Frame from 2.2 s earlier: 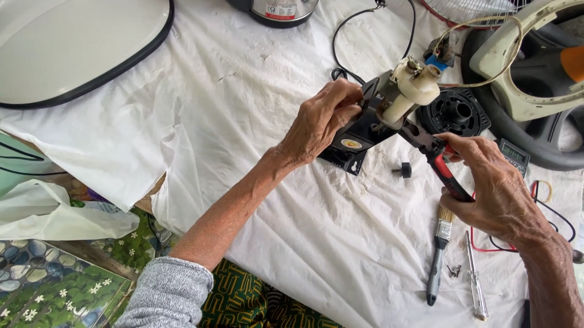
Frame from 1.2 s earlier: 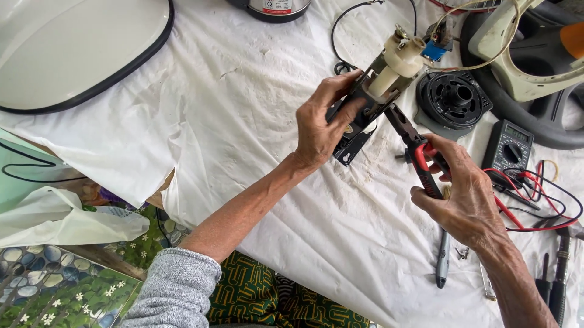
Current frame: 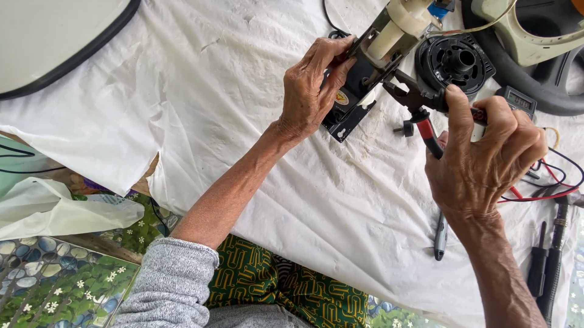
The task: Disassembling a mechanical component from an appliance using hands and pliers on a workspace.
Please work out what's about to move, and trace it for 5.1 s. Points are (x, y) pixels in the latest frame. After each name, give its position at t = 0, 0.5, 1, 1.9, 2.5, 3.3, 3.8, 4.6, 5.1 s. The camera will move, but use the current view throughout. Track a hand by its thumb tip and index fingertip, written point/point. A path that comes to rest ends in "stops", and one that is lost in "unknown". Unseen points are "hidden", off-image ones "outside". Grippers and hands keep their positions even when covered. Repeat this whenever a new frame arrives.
black metal fan bracket with cream plastic neck: (367, 68) (360, 71) (368, 68) (363, 65) (368, 65) (366, 69) (375, 70) (347, 60) (353, 61)
red and black pliers: (422, 105) (377, 180) (368, 191) stops
left hand: (356, 66)/(355, 43) (356, 66)/(353, 44) (356, 68)/(356, 44) (353, 63)/(353, 41) (356, 65)/(354, 42) (352, 59)/(359, 38) (356, 70)/(358, 56) (363, 111)/(351, 57) (361, 111)/(357, 53)
right hand: (474, 121)/(452, 87) (404, 188)/(413, 165) (397, 91)/(409, 82) (405, 88)/(419, 67) (383, 81)/(402, 83) (381, 88)/(393, 80) (399, 83)/(402, 83) (389, 74)/(392, 68) (396, 70)/(388, 75)

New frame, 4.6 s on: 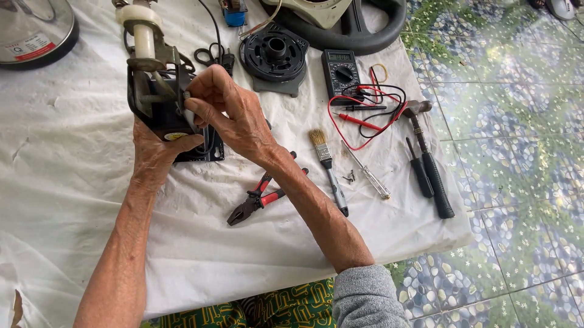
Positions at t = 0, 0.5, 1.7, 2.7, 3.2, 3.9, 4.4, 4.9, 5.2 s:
black metal fan bracket with cream plastic neck: (162, 98) (165, 97) (161, 95) (182, 93) stops
long metal bolt: (157, 97) (160, 97) (157, 95) (181, 92) stops
left hand: (208, 134)/(167, 93) (204, 136)/(165, 89) (179, 120)/(120, 79) (197, 124)/(153, 84) (200, 123)/(156, 82) (199, 122)/(155, 82) (198, 125)/(153, 82) (198, 126)/(152, 83) (202, 126)/(154, 88)
right hand: (188, 100)/(190, 93) (193, 94)/(196, 98) (188, 94)/(191, 90) (202, 98)/(212, 90) (208, 98)/(210, 69) (215, 95)/(216, 79) (209, 100)/(214, 89) (208, 95)/(218, 90) (229, 93)/(234, 86)

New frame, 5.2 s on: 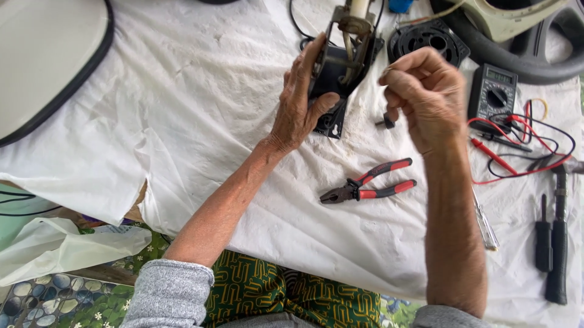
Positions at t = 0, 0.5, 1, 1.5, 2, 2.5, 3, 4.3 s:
black metal fan bracket with cream plastic neck: (341, 64) (335, 77) (331, 78) (335, 71) (340, 64) (342, 63) (345, 64) (340, 66)
long metal bolt: (340, 61) (336, 64) (332, 62) (335, 61) (339, 57) (342, 56) (339, 56) (322, 55)
small metal washer: (383, 75) (424, 136) (397, 130) stops
left hand: (340, 99)/(319, 49) (338, 103)/(317, 48) (336, 102)/(315, 51) (339, 101)/(317, 46) (312, 80)/(319, 44) (323, 62)/(329, 36) (327, 58)/(328, 43) (306, 52)/(311, 38)
right hand: (391, 75)/(399, 70) (428, 139)/(429, 132) (399, 133)/(399, 126) (410, 108)/(403, 98) (382, 66)/(393, 51) (353, 74)/(380, 34) stops

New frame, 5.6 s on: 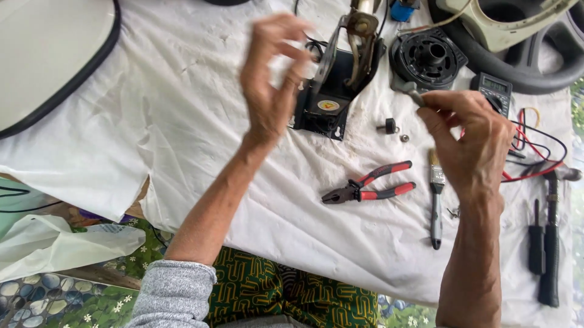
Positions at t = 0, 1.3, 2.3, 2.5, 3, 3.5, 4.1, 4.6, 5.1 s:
black metal fan bracket with cream plastic neck: (339, 75) (347, 83) (334, 86) (329, 87) (329, 86) (345, 81) (344, 77) stops
red and black pliers: (359, 190) (359, 190) (358, 193) (409, 208) (507, 242) (503, 245) stops
long metal bolt: (413, 95) (406, 128) (401, 127) stops
left hand: (307, 55)/(308, 31) (317, 76)/(332, 63) (312, 76)/(322, 69) (307, 80)/(314, 75) (310, 78)/(314, 76) (317, 79)/(328, 70) (319, 81)/(325, 70) (316, 104)/(329, 53) (330, 122)/(331, 59)
right hand: (422, 112)/(424, 97) (413, 139)/(414, 129) (369, 188)/(366, 179) (424, 216)/(423, 202) (516, 268)/(529, 255) (417, 66)/(415, 46) (380, 15)/outside (369, 16)/outside (368, 12)/outside

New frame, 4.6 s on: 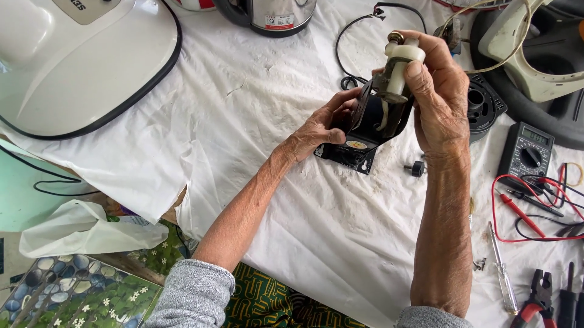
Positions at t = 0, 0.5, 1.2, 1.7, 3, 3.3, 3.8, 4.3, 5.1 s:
left hand: (346, 141)/(363, 91) (357, 157)/(364, 96) (352, 156)/(361, 90) (352, 141)/(364, 96) (350, 150)/(362, 97) (348, 147)/(363, 95) (391, 156)/(359, 71) (348, 113)/(370, 77) (387, 152)/(359, 100)
right hand: (408, 69)/(402, 35) (407, 63)/(401, 36) (332, 129)/(409, 103) (350, 121)/(406, 107) (444, 153)/(444, 145) (411, 177)/(417, 153) (408, 169)/(421, 151) (412, 168)/(426, 151) (410, 166)/(425, 150)

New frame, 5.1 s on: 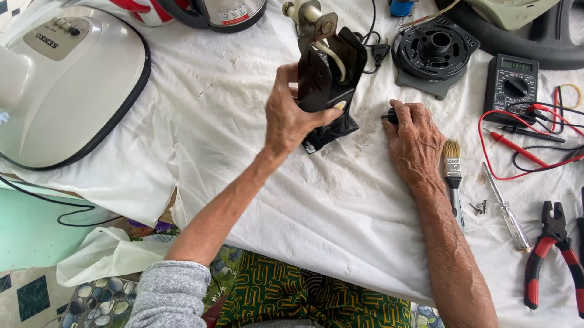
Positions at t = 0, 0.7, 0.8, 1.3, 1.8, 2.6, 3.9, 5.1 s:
black metal fan bracket with cream plastic neck: (328, 80) (331, 92) (331, 92) (332, 89) (327, 91) (320, 89) (323, 87) (324, 84)
left hand: (346, 111)/(308, 68) (321, 122)/(326, 69) (325, 124)/(327, 68) (341, 112)/(312, 91) (329, 107)/(295, 91) (306, 86)/(301, 82) (319, 74)/(317, 65) (317, 73)/(313, 60)

